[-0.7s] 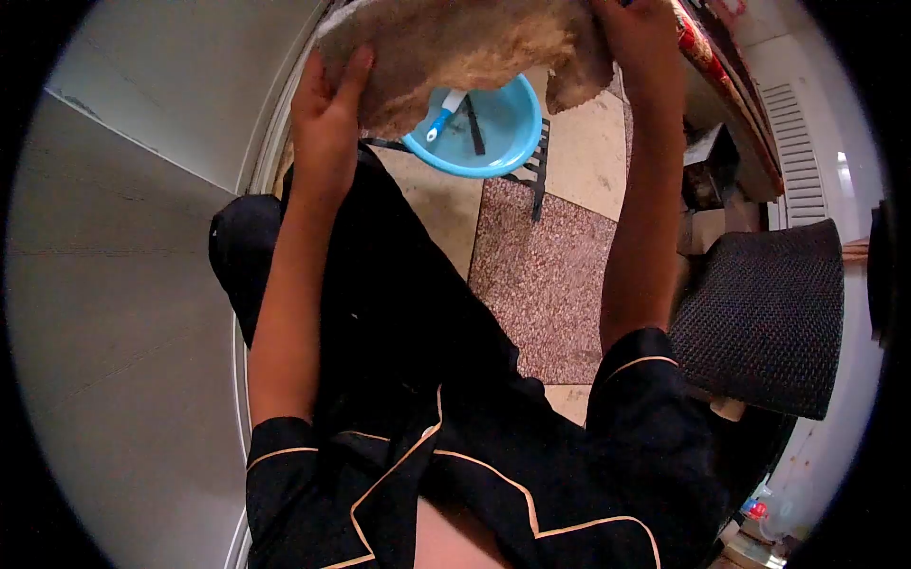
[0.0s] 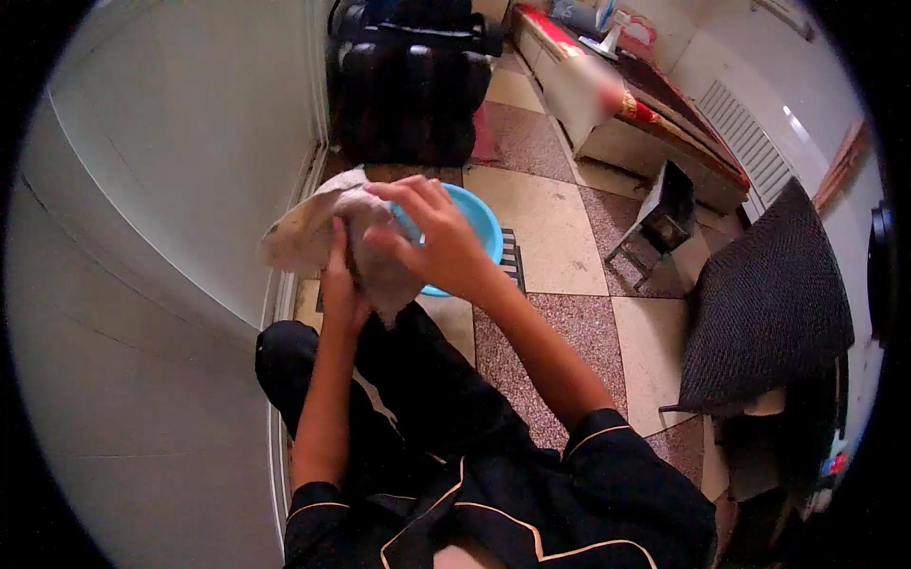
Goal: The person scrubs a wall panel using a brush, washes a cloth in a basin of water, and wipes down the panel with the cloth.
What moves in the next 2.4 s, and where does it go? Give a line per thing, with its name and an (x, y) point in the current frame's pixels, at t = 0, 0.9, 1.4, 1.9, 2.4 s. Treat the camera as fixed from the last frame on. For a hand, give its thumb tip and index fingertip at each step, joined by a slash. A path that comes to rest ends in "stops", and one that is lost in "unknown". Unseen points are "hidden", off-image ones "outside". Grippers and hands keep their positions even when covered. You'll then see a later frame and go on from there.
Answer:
grey-brown cloth: (349, 239) (433, 217) (467, 255) (468, 251) (458, 256)
left hand: (326, 223)/(358, 210) (388, 233)/(396, 238) (402, 213)/(402, 222) (405, 223)/(402, 232) (399, 234)/(395, 241)
right hand: (373, 250)/(363, 197) (450, 227)/(451, 209) (463, 263)/(455, 250) (460, 262)/(453, 248) (454, 255)/(447, 248)

